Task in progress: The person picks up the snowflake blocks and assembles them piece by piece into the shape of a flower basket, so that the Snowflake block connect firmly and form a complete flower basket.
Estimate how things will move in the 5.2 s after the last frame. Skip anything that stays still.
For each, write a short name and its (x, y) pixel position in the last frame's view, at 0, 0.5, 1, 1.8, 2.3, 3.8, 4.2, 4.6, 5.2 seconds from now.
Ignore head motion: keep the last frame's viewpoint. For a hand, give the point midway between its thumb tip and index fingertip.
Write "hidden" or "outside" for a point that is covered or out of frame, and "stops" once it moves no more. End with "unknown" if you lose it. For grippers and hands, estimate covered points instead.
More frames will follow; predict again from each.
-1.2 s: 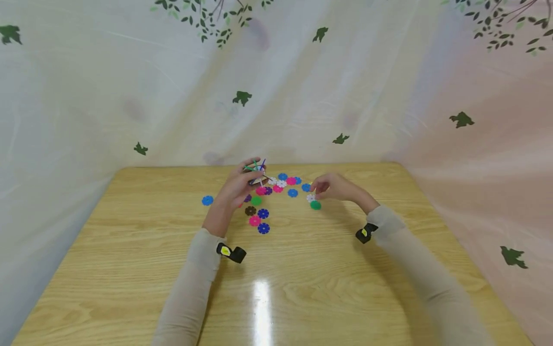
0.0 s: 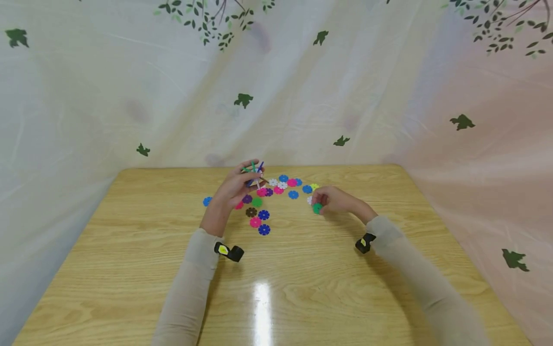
multicolored snowflake block assembly: (256, 175) (256, 175) (256, 175) (259, 176) (264, 175) (261, 170) (257, 171) (260, 173) (268, 180)
green snowflake block: (317, 208) (300, 196) (279, 170) (270, 173) (272, 173) (268, 170) (266, 172) (268, 175) hidden
left hand: (261, 167) (261, 167) (260, 165) (262, 168) (266, 168) (261, 158) (258, 159) (261, 161) (272, 169)
right hand: (316, 209) (300, 194) (280, 168) (272, 171) (274, 170) (270, 168) (275, 167) (298, 172) (314, 199)

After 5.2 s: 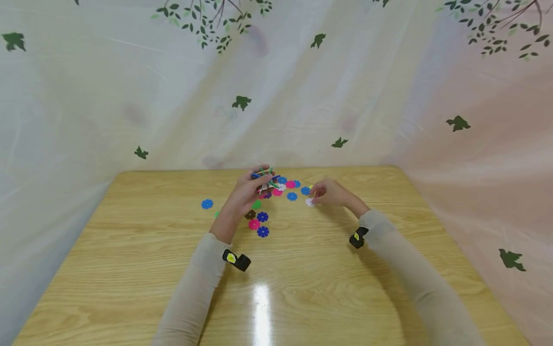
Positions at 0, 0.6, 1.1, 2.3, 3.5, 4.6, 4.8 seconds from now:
multicolored snowflake block assembly: (267, 182) (269, 182) (267, 182) (266, 175) (261, 174) (256, 169) (255, 170)
white snowflake block: (310, 202) (310, 202) (292, 174) (281, 168) (275, 169) (270, 168) (268, 170)
left hand: (271, 170) (273, 172) (271, 171) (264, 165) (265, 165) (260, 159) (260, 160)
right hand: (312, 200) (311, 201) (293, 171) (282, 165) (277, 166) stops

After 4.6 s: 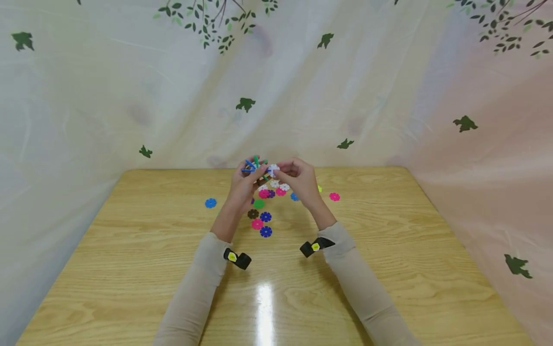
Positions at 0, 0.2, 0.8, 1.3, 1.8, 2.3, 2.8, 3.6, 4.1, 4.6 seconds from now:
multicolored snowflake block assembly: (258, 171) (258, 172) (260, 177) (265, 185) (264, 186) (264, 188) (258, 188) stops
white snowflake block: (273, 170) (272, 172) (274, 180) (278, 189) (277, 190) (276, 194) (270, 194) stops
pink snowflake block: (334, 197) (334, 197) (334, 197) (334, 197) (332, 202) (318, 199) (280, 180) (270, 179) stops
left hand: (263, 161) (263, 162) (265, 168) (271, 176) (270, 177) (271, 181) (266, 181) stops
right hand: (276, 168) (278, 169) (303, 175) (332, 195) (333, 204) (318, 196) (282, 177) (272, 176) stops

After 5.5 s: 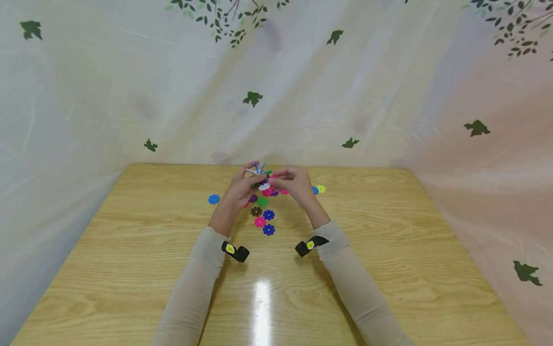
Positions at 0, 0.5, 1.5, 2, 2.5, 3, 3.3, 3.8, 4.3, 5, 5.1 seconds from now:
multicolored snowflake block assembly: (260, 177) (260, 177) (263, 177) (266, 178) (267, 180) stops
pink snowflake block: (271, 180) (272, 180) (273, 180) (275, 182) (277, 185) (277, 186) (276, 187) (277, 187) stops
yellow snowflake block: (321, 189) (321, 189) (321, 189) (322, 189) (320, 181) (283, 171) (280, 174) stops
left hand: (262, 168) (263, 168) (266, 169) (269, 170) (271, 172) stops
right hand: (272, 177) (272, 176) (311, 180) (321, 190) (320, 179) (286, 168) (282, 170) stops

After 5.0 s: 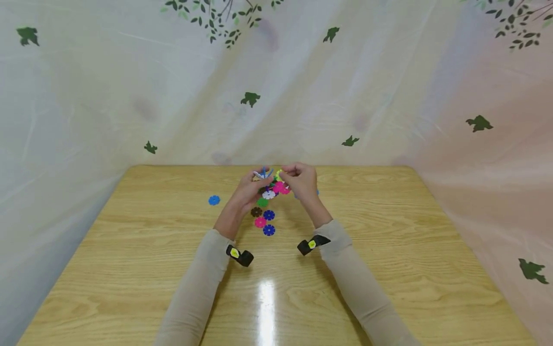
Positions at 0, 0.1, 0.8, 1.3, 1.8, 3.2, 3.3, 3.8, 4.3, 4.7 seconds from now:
white snowflake block: (269, 194) (269, 194) (269, 194) (267, 191) (257, 187) (251, 186) (252, 186) (254, 188) stops
pink snowflake block: (279, 187) (279, 187) (279, 188) (278, 186) (269, 186) (262, 188) (262, 189) stops
yellow snowflake block: (280, 176) (280, 176) (278, 175) (277, 175) (274, 177) (272, 179) (271, 180) (274, 185) stops
light blue snowflake block: (313, 192) (313, 192) (313, 192) (313, 192) (313, 192) (313, 192) (313, 192) (313, 192) (311, 193) (290, 180)
left hand: (272, 173) (272, 174) (272, 173) (267, 170) (261, 167) (260, 166) (261, 167) (267, 169) stops
right hand: (282, 172) (282, 172) (281, 172) (282, 171) (277, 172) (291, 163) (297, 165) (312, 188) (310, 190) (293, 175)

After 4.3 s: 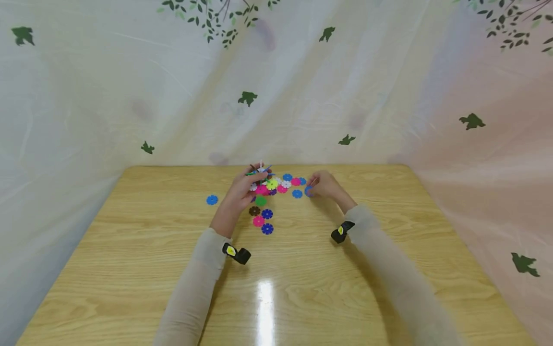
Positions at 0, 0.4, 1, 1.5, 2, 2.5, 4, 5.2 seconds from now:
multicolored snowflake block assembly: (263, 180) (264, 181) (267, 181) (268, 183) (268, 183) (256, 181) (261, 188) (268, 191)
white snowflake block: (253, 187) (255, 189) hidden hidden hidden (242, 188) hidden hidden
pink snowflake block: (263, 190) (263, 192) (265, 193) (264, 194) (264, 194) (251, 192) (255, 198) (262, 204)
yellow snowflake block: (272, 184) (274, 187) (275, 189) (274, 192) (275, 192) (263, 188) (267, 197) (274, 200)
light blue snowflake block: (308, 191) (288, 179) (282, 180) (281, 183) (281, 182) (268, 178) (271, 188) (281, 192)
light blue snowflake block: (297, 193) (297, 193) (297, 193) (297, 193) (297, 193) (297, 193) (295, 193) (280, 181)
left hand: (267, 168) (268, 171) (270, 171) (271, 173) (272, 174) (259, 172) (264, 179) (271, 183)
right hand: (308, 189) (291, 174) (284, 175) (283, 176) (283, 176) (284, 173) (296, 193) (282, 177)

